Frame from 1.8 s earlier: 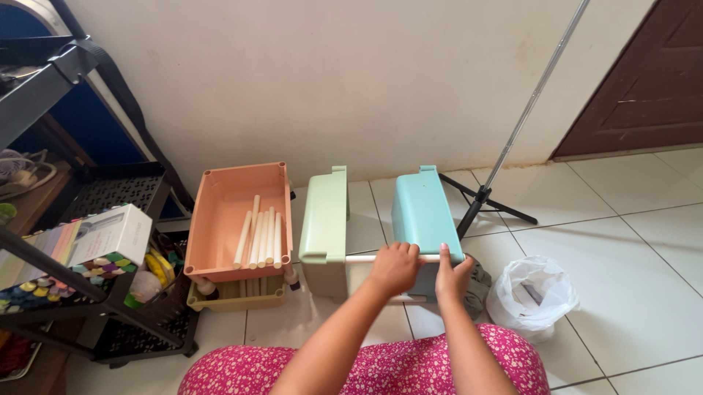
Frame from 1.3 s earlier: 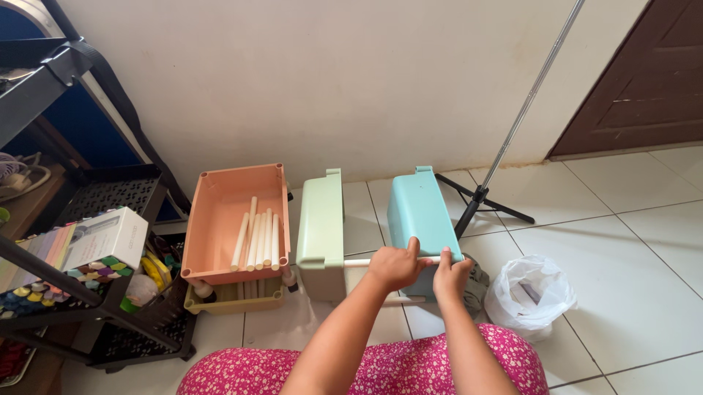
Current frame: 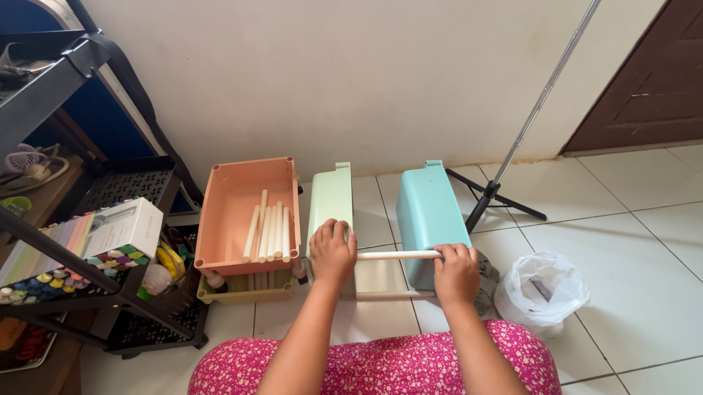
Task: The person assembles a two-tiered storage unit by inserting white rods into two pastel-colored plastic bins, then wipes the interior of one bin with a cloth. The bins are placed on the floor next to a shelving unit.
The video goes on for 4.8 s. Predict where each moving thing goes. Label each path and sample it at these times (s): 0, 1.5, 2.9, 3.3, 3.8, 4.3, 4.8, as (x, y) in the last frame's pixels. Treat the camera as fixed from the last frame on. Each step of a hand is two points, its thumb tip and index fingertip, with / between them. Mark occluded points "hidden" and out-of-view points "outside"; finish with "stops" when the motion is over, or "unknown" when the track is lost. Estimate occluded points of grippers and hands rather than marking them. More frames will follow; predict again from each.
left hand: (352, 234)/(345, 225) (381, 254)/(359, 235) (374, 263)/(361, 253) (373, 262)/(361, 254) (425, 269)/(424, 247) (439, 255)/(438, 243) (435, 253)/(437, 249)
right hand: (435, 260)/(436, 249) (443, 260)/(445, 250) (450, 257)/(451, 249) stops

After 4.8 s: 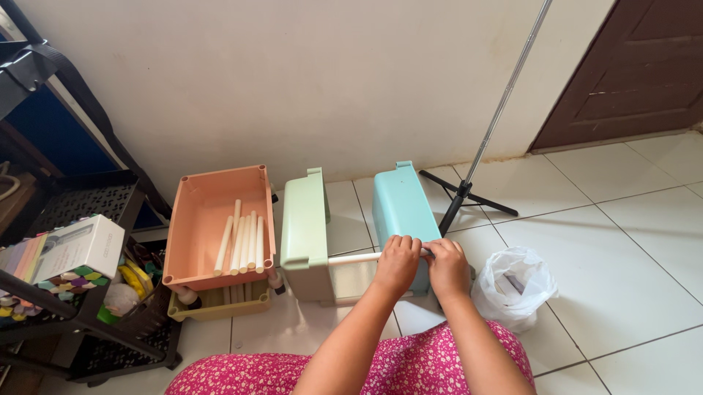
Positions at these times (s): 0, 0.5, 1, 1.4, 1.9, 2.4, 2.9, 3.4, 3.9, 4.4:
left hand: (412, 255)/(413, 251) (412, 255)/(414, 250) (410, 256)/(414, 250) (411, 261)/(412, 249) (401, 260)/(394, 240) (325, 245)/(318, 230) stops
right hand: (427, 257)/(425, 246) (427, 258)/(427, 246) (428, 258)/(427, 246) (429, 259)/(428, 243) (414, 270)/(414, 245) (373, 268)/(368, 242) (385, 271)/(366, 256) (378, 267)/(366, 257) (358, 267)/(345, 253) (354, 267)/(353, 268)

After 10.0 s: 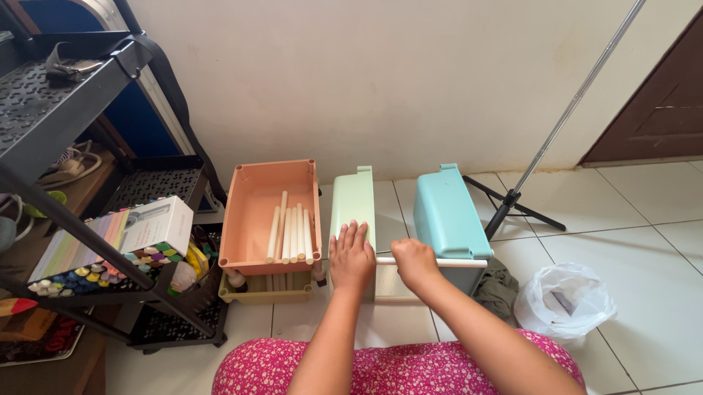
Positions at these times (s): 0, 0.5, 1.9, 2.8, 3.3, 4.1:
white plastic rod: (432, 262) (435, 263) (414, 225) (295, 221) (297, 215) (297, 215)
white plastic rod: (403, 298) (403, 298) (403, 298) (403, 298) (403, 298) (402, 267)
left hand: (365, 243)/(362, 223) (367, 243)/(364, 223) (371, 238)/(365, 221) (293, 243)/(284, 236) (377, 270)/(377, 276) (378, 290)/(357, 295)
right hand: (404, 263)/(400, 255) (403, 266)/(401, 265) (402, 232)/(417, 227) (484, 237)/(500, 224) (427, 273)/(421, 265) (382, 291)/(379, 287)

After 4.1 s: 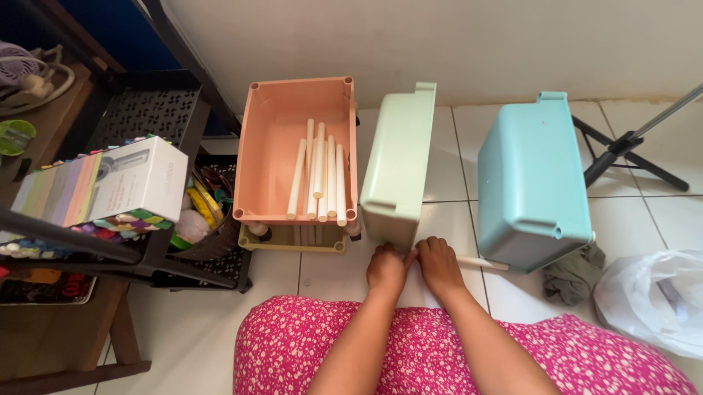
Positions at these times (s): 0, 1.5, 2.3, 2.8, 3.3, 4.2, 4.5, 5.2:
light blue plastic bin: (534, 184) (534, 184) (534, 184) (534, 179) (527, 172) (512, 169) (513, 168) (507, 167)
left hand: (416, 252)/(391, 252) (408, 248)/(394, 239) (443, 264)/(441, 264) (475, 271)/(478, 249) (474, 266)/(473, 245) (488, 264)/(464, 245) (486, 261)/(462, 240) (479, 263)/(463, 242)
right hand: (421, 255)/(418, 249) (413, 252)/(416, 239) (510, 225)/(515, 200) (575, 207)/(581, 192) (582, 200)/(584, 184) (572, 191)/(570, 177) stops

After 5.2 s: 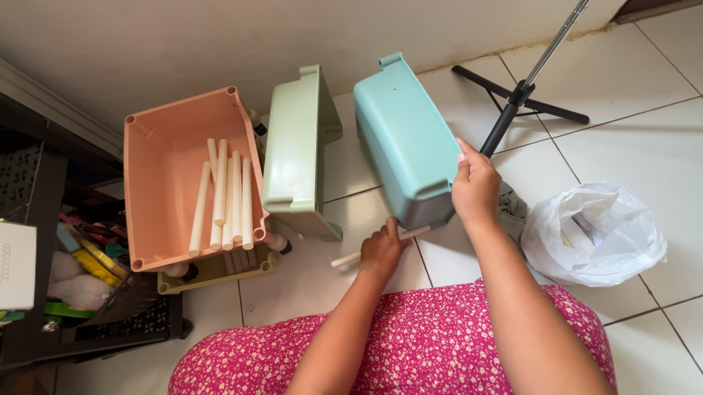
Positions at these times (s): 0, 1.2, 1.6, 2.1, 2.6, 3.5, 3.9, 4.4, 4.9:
light blue plastic bin: (408, 143) (406, 142) (394, 150) (403, 146) (439, 95) (363, 161) (361, 179) (359, 181) (356, 186)
pale green plastic bin: (299, 153) (299, 153) (299, 153) (298, 146) (350, 153) (390, 230) (389, 237) (412, 233) (377, 249)
white plastic rod: (381, 246) (220, 194) (178, 201) (140, 227) stops
left hand: (412, 240)/(394, 223) (252, 195)/(243, 175) (202, 196)/(200, 200) (329, 181)/(286, 175) (314, 178)/(309, 184) (313, 236)/(326, 224) (329, 237)/(323, 225) (330, 238)/(322, 225) (322, 244)/(316, 238)
right hand: (463, 154)/(460, 141) (459, 154)/(456, 140) (441, 163)/(447, 169) (452, 159)/(454, 170) (455, 159)/(480, 157) (344, 249)/(347, 224) (337, 271)/(330, 239) (360, 241)/(349, 227) (426, 193)/(422, 202)

